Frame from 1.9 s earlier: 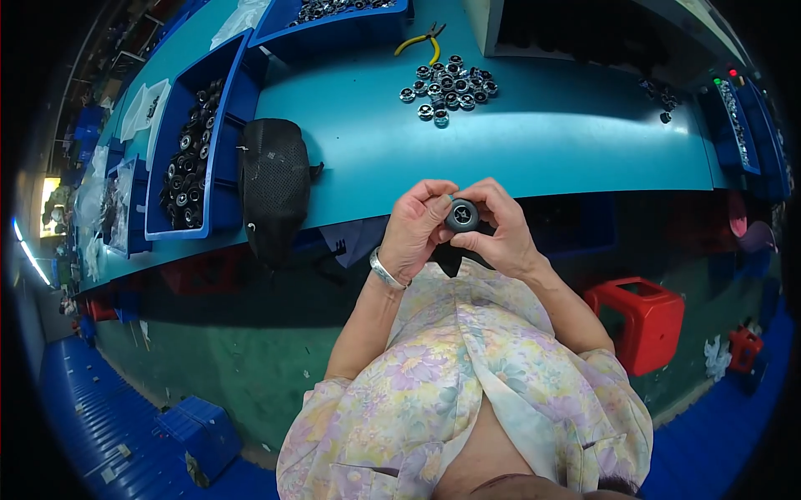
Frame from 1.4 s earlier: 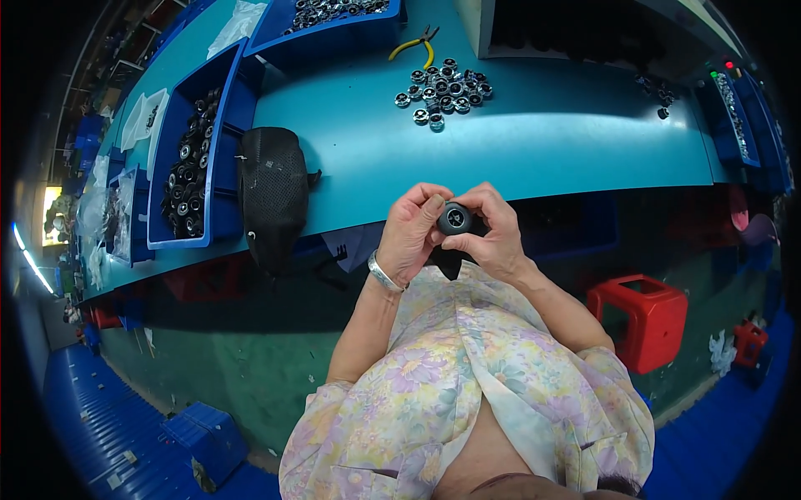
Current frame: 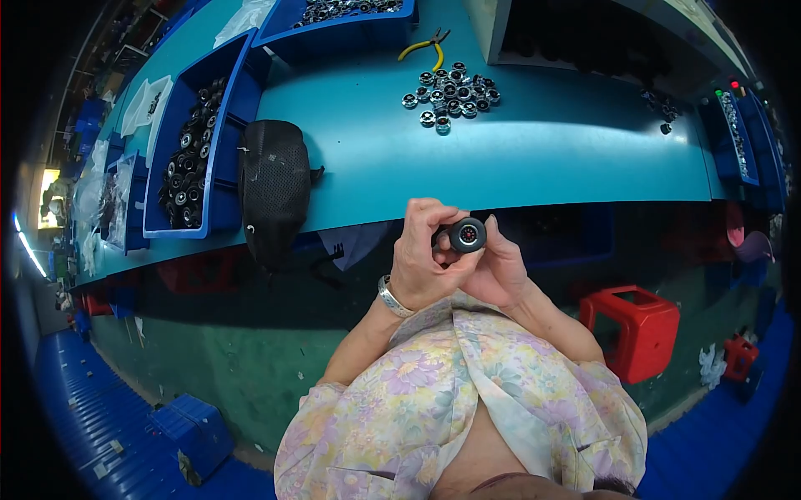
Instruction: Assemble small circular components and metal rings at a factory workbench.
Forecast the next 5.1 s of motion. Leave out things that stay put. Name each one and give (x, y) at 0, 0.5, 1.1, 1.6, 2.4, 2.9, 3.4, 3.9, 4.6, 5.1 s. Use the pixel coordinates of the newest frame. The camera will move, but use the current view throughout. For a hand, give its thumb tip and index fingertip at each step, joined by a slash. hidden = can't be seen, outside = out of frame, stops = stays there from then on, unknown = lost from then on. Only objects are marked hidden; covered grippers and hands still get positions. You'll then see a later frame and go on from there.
black wheel with chrome hub: (467, 234) (447, 234) hidden hidden hidden hidden hidden hidden hidden hidden
black rubber tire: hidden hidden hidden hidden hidden (556, 36) (493, 188) (463, 226) (415, 208) (405, 191)
left hand: (475, 247)/(451, 208) (449, 246)/(434, 214) (394, 177)/(390, 152) (454, 204)/(456, 181) (451, 205)/(455, 177) (449, 198)/(451, 180) (481, 191)/(485, 190) (462, 229)/(462, 230) (417, 217)/(415, 214) (390, 198)/(404, 193)
right hand: (493, 215)/(447, 221) (502, 220)/(456, 219) (486, 240)/(471, 237) (557, 44)/(553, 38) outside (567, 26)/(555, 33) (505, 179)/(496, 186) (472, 222)/(466, 219) (451, 165)/(448, 151) (450, 143)/(454, 136)

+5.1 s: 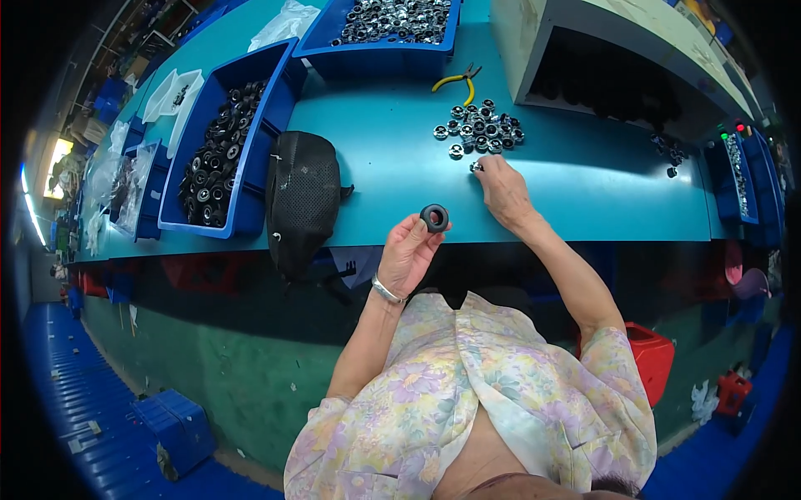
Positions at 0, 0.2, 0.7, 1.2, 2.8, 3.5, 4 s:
black rubber tire: (434, 217) (440, 221) (454, 223) (381, 285) (483, 352) (471, 356) (470, 353)
chrome wheel hub: (477, 167) (473, 202) hidden hidden hidden hidden hidden
left hand: (420, 223)/(432, 220) (427, 224)/(437, 221) (444, 223)/(450, 222) (368, 283)/(380, 285) (485, 348)/(476, 349) (470, 354)/(460, 360) (470, 348)/(461, 355)
right hand: (478, 176)/(483, 170) (481, 205)/(472, 203) (489, 233)/(486, 232) (477, 283)/(475, 274) (526, 323)/(527, 315) (535, 338)/(536, 333) (526, 346)/(526, 342)

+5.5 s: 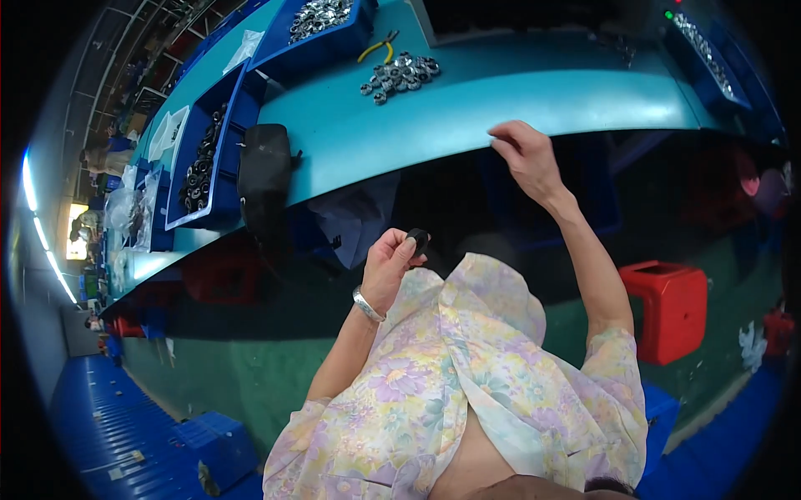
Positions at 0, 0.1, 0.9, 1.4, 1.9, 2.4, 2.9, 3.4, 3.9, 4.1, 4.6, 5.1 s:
black rubber tire: (417, 241) (413, 220) (392, 161) (392, 149) (413, 160) (421, 174) (419, 186) (418, 183) (419, 197) (415, 203) stops
chrome wheel hub: (425, 77) (425, 77) (425, 77) (436, 87) (411, 158) (420, 174) (414, 187) (413, 185) (414, 199) (408, 202) stops
left hand: (411, 239)/(413, 247) (407, 219)/(411, 223) (388, 161)/(393, 165) (387, 149)/(393, 152) (405, 159)/(413, 160) (421, 181)/(421, 169) (416, 196)/(410, 176) (412, 193)/(411, 176) (412, 202)/(413, 191) (408, 204)/(409, 194) (418, 212)/(419, 199) (412, 209)/(409, 201)
right hand: (500, 146)/(498, 139) (459, 104)/(455, 94) (452, 71)/(453, 63) (443, 95)/(440, 86) (424, 168)/(418, 155) (428, 184)/(427, 159) (422, 195)/(426, 178) (421, 185)/(426, 178) (426, 203)/(428, 192) (421, 223)/(411, 187) (418, 227)/(415, 197) (418, 218)/(422, 206)

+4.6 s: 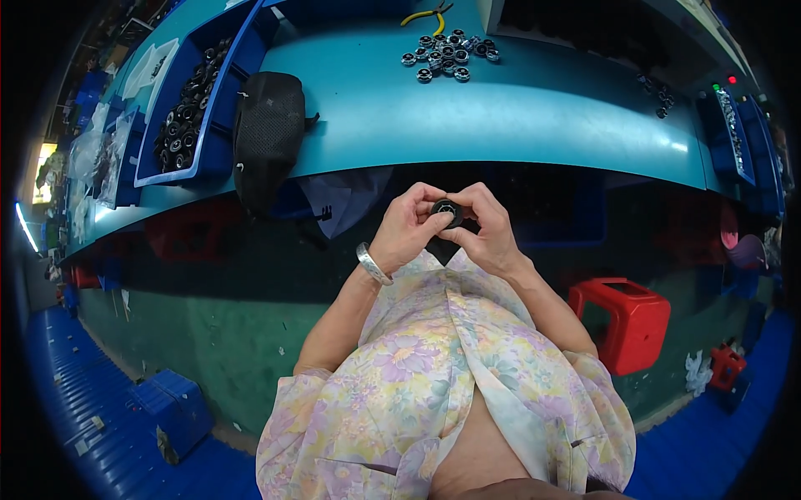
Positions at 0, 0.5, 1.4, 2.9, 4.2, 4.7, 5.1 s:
black rubber tire: (446, 214) (440, 207) (437, 228) (446, 226) (446, 227) (436, 228) hidden
chrome wheel hub: (446, 214) (440, 211) (436, 228) (446, 226) (448, 225) (436, 227) hidden
left hand: (447, 215)/(448, 201) (441, 211)/(437, 200) (433, 225)/(436, 213) (431, 229)/(434, 207) (453, 244)/(443, 210) (446, 241)/(431, 213) (224, 99)/(198, 87)
right hand: (444, 232)/(450, 201) (445, 221)/(449, 209) (442, 242)/(444, 217) (437, 243)/(450, 213) (461, 214)/(448, 227) (460, 218)/(446, 223) (492, 197)/(481, 204)

